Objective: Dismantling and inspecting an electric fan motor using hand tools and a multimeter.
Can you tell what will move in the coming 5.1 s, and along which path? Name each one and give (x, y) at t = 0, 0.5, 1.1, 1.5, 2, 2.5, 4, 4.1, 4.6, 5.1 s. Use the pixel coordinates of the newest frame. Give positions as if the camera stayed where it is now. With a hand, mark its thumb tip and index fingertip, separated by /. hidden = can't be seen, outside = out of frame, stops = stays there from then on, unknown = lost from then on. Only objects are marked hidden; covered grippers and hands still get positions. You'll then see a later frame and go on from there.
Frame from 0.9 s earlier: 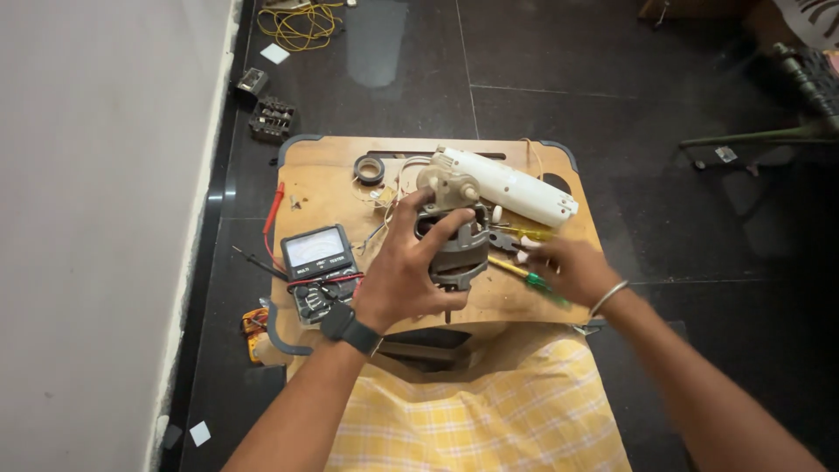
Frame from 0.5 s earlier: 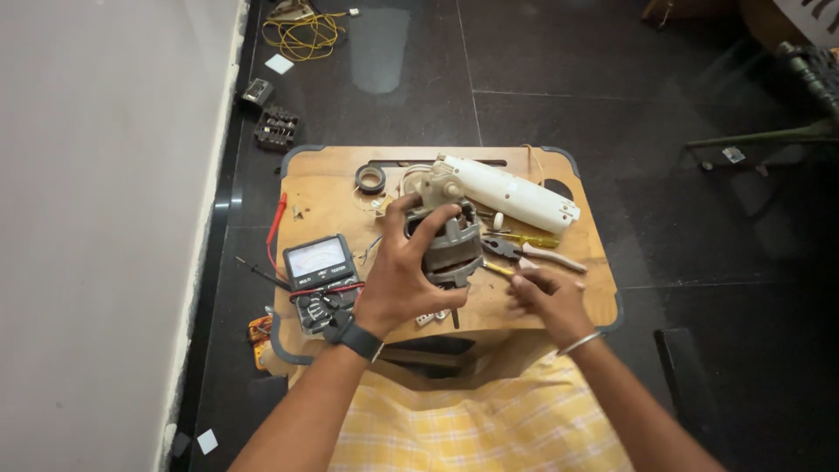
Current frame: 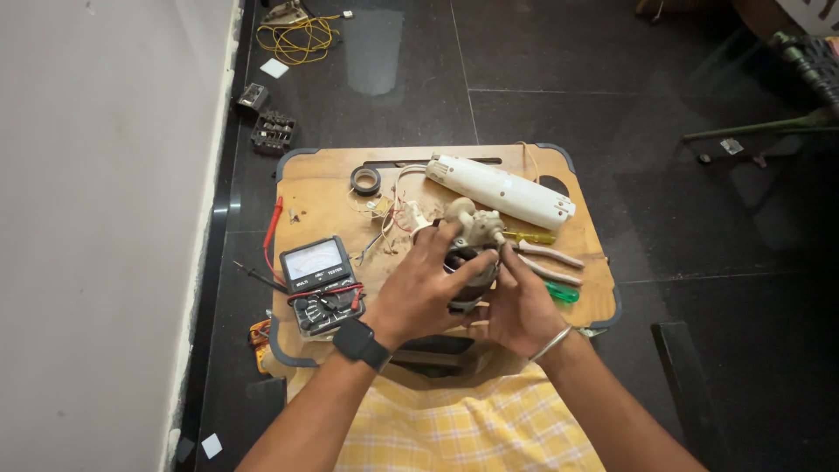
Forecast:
fan motor with cream gearbox: (469, 252) (481, 245) (480, 239) (462, 234) (429, 222) (411, 215) (416, 210) (418, 210) (419, 209) (433, 222)
pliers with pale pink handles: (535, 256) (535, 256) (535, 256) (535, 256) (535, 256) (523, 253) (471, 291) stops
long dark screw: hidden hidden hidden hidden hidden hidden hidden hidden (515, 223) (472, 190)
left hand: (476, 314)/(494, 252) (466, 312)/(501, 270) (461, 246)/(451, 235) (461, 249)/(465, 225) (440, 254)/(419, 209) (419, 249)/(398, 197) (421, 241)/(399, 202) (422, 241)/(402, 202) (423, 239)/(402, 204) (445, 261)/(410, 196)
right hand: (508, 243)/(463, 252) (515, 252)/(471, 245) (520, 235)/(495, 213) (492, 227)/(476, 204) (518, 203)/(514, 194) (532, 273)/(533, 229) (511, 244)/(507, 235) (519, 239)/(513, 230) (526, 219)/(525, 211) (497, 181)/(495, 165)

